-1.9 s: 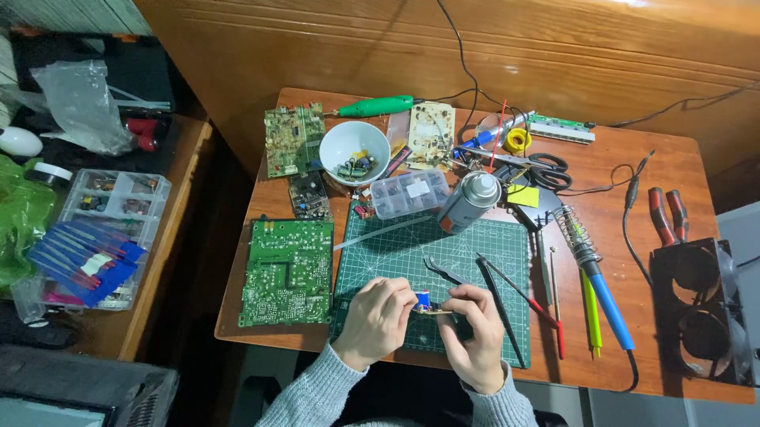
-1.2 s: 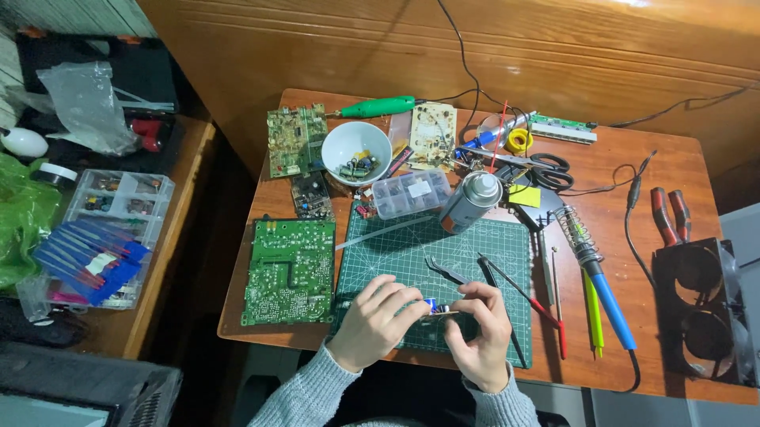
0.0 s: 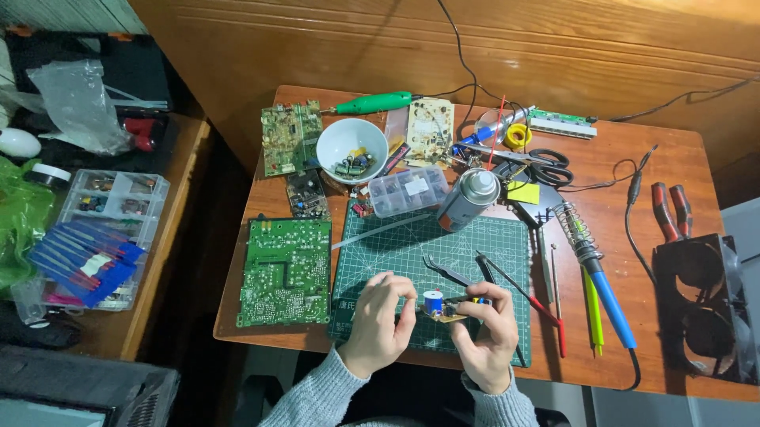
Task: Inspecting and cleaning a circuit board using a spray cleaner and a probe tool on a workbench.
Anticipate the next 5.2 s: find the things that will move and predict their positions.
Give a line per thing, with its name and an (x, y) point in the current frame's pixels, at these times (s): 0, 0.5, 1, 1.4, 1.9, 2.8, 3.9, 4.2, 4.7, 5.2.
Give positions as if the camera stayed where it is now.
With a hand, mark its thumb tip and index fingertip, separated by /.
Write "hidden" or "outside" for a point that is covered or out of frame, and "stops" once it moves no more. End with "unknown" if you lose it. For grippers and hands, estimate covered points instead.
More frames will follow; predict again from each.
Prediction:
small green and tan circuit board: (450, 310) (451, 308) (449, 303) (450, 301) (449, 301) (444, 310) (443, 304) (443, 299) (439, 299) (435, 296)
left hand: (411, 301)/(414, 301) (434, 325)/(453, 289) (431, 324)/(437, 276) (424, 304)/(431, 266) (425, 304)/(429, 276) (421, 308)/(426, 283) (429, 326)/(421, 292) (433, 317)/(425, 283) (429, 320)/(415, 289) (425, 313)/(413, 281)
right hand: (455, 317)/(457, 309) (459, 313)/(459, 304) (455, 302)/(455, 284) (457, 302)/(459, 289) (453, 303)/(456, 290) (443, 318)/(445, 323) (455, 317)/(474, 285) (454, 309)/(468, 284) (456, 305)/(465, 281) (457, 309)/(462, 280)

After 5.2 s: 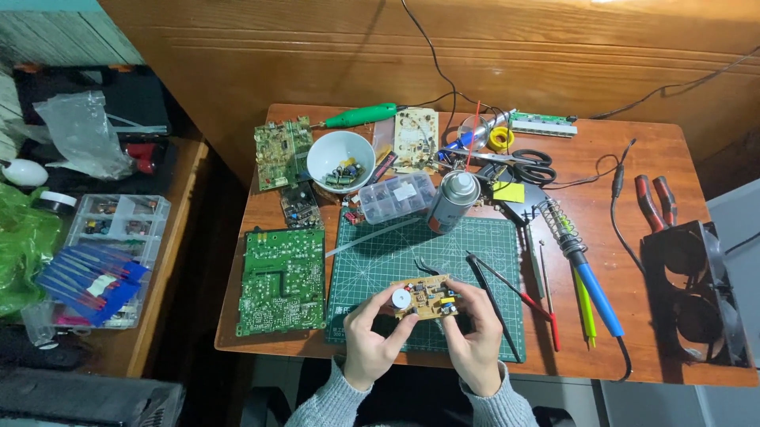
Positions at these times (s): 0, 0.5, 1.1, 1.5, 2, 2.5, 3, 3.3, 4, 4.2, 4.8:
small green and tan circuit board: (424, 298) (422, 304) (421, 288) (394, 275) (378, 276) (371, 278) (367, 278) (376, 279) (403, 281) (400, 279) (411, 273)
spray can with red straw: (451, 202) (451, 202) (451, 202) (451, 202) (451, 202) (451, 202) (451, 202) (451, 202) (452, 200) (449, 204) (482, 331)
black curved tweezers: (430, 269) (430, 269) (430, 269) (430, 269) (434, 286) (421, 309) hidden hidden hidden hidden hidden
left hand: (414, 315)/(402, 284) (410, 310)/(402, 319) (417, 310)/(407, 312) (384, 293)/(382, 278) (368, 293)/(367, 279) (364, 299)/(362, 297) (358, 295)/(357, 299) (364, 295)/(366, 292) (394, 292)/(392, 277) (396, 291)/(395, 279) (401, 285)/(392, 258)
right hand: (447, 310)/(450, 281) (443, 306)/(446, 321) (444, 304)/(448, 331) (440, 299)/(438, 309) (447, 283)/(451, 277) (429, 313)/(441, 318) (431, 297)/(419, 286) (438, 289)/(430, 265) (437, 221)/(468, 190) (435, 223)/(464, 194) (454, 332)/(497, 288)

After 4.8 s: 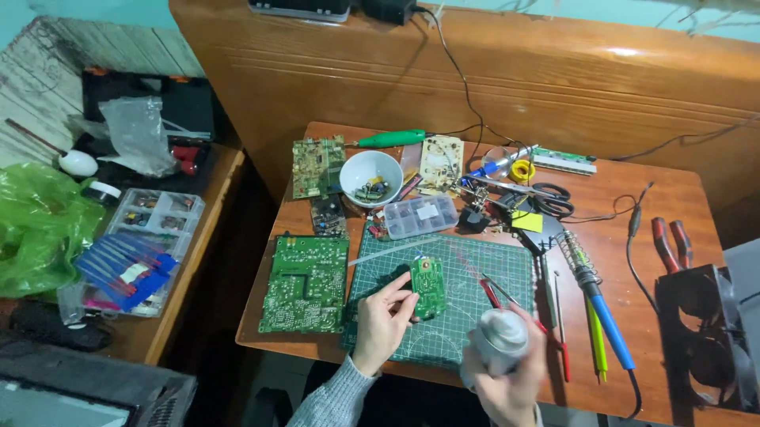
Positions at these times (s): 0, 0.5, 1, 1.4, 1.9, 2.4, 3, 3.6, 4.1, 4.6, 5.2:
small green and tan circuit board: (427, 287) (426, 279) (426, 273) (424, 275) (423, 272) (420, 270) (419, 270) stops
spray can with red straw: (494, 348) (485, 341) (482, 347) (484, 347) (487, 346) (489, 347) (488, 345) (488, 353) (485, 363) (484, 364) (515, 265)
left hand: (418, 297)/(411, 272) (418, 295)/(405, 265) (414, 299)/(406, 267) (411, 295)/(406, 265) (419, 296)/(403, 261) (408, 289)/(397, 259) (402, 285)/(395, 258) (400, 285)/(391, 253) (399, 286)/(393, 257) (400, 287)/(393, 257) (397, 287)/(387, 259)
right hand: (467, 346)/(511, 307) (466, 348)/(492, 302) (460, 352)/(478, 312) (462, 353)/(482, 313) (467, 351)/(485, 313) (468, 354)/(487, 316) (467, 349)/(486, 314) (466, 358)/(485, 321) (466, 367)/(483, 331) (465, 371)/(481, 333) (501, 272)/(552, 229)

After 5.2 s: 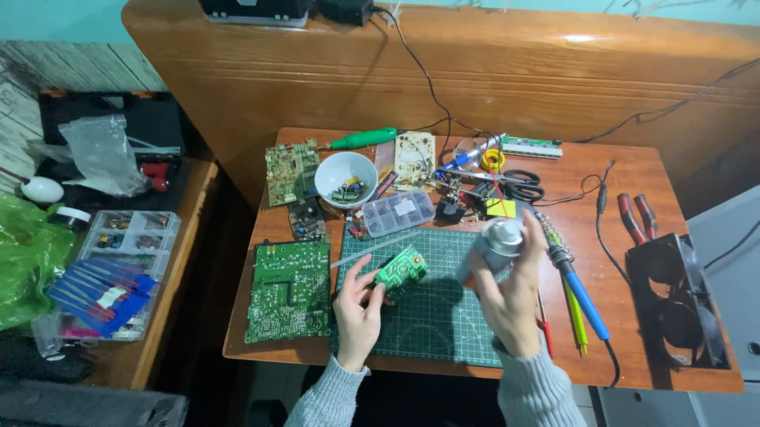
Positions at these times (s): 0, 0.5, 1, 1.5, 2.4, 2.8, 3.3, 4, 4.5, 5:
small green and tan circuit board: (401, 272) (402, 274) (403, 280) (412, 295) (418, 289) stops
spray can with red straw: (490, 251) (454, 234) (462, 225) stops
thin black brush: (471, 285) (471, 285) (471, 285) (486, 300) (476, 311) (476, 312) (473, 316) (484, 307) (486, 314) (473, 321)
left hand: (381, 285)/(369, 258) (382, 286)/(371, 259) (383, 288)/(373, 263) (388, 291)/(387, 274) (403, 298)/(399, 272) (402, 297)/(396, 270) (401, 297)/(396, 271) (399, 296)/(385, 262) stops
right hand: (478, 260)/(521, 214) (439, 241)/(464, 208) (472, 283)/(476, 272) (484, 305)/(491, 304) (467, 312)/(454, 301) (460, 308)/(449, 301) (458, 312)/(444, 305) (481, 306)/(468, 300) (471, 307)/(460, 306) (458, 316)/(442, 315)

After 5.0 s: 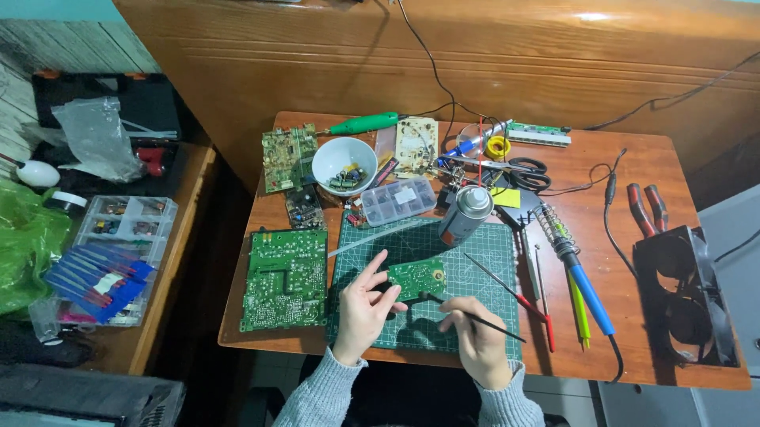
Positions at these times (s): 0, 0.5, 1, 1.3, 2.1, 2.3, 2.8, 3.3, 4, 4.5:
left hand: (399, 288)/(383, 251) (398, 289)/(388, 254) (399, 289)/(395, 264) (395, 288)/(396, 265) (423, 311)/(407, 266) (421, 311)/(407, 268) stops
right hand: (458, 309)/(443, 307) (474, 305)/(460, 304) (471, 306)/(456, 307) (474, 311)/(458, 310) (473, 314)/(453, 299) (476, 315)/(456, 301) (472, 312)/(455, 307) (468, 312)/(452, 301) (465, 312)/(451, 306) (466, 312)/(449, 308)

